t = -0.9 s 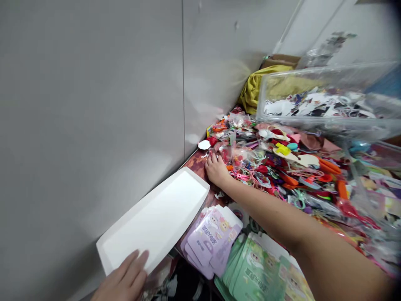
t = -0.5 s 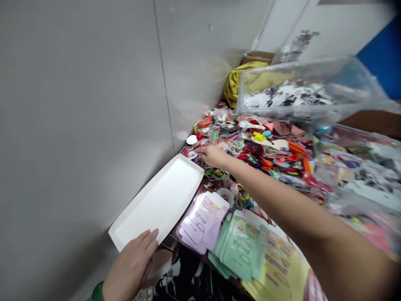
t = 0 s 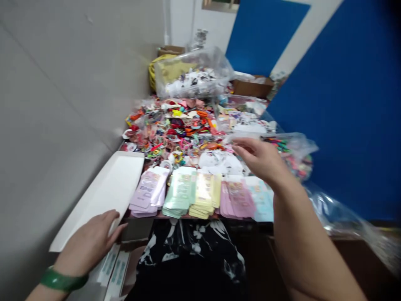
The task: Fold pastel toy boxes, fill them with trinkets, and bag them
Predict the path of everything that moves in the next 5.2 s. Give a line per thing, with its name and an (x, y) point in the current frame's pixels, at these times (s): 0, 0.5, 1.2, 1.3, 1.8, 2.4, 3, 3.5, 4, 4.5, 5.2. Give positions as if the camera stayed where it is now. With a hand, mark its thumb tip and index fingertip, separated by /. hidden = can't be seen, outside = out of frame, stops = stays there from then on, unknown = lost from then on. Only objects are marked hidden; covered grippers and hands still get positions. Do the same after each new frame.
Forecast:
light blue toy box: (262, 199) (262, 199) (262, 199) (262, 199) (262, 199) (262, 199) (264, 199) (263, 199) (267, 175) (215, 154) (210, 168)
left hand: (128, 221)/(125, 214) (193, 199)/(187, 186) (166, 181)/(160, 170) (161, 184)/(155, 173) (169, 184)/(161, 172) (237, 222)/(242, 199) (236, 221)/(241, 199) (236, 219)/(243, 200) (262, 197)/(258, 181) (223, 159)/(220, 154) (209, 152)/(203, 154)
right hand: (235, 150)/(231, 146) (256, 195)/(270, 189) (230, 186)/(238, 178) (240, 186)/(248, 179) (256, 196)/(267, 196) (254, 194)/(267, 192) (270, 190)/(270, 195) (268, 189)/(267, 194) (274, 171)/(272, 176) (223, 154)/(221, 144) (214, 155)/(212, 160)

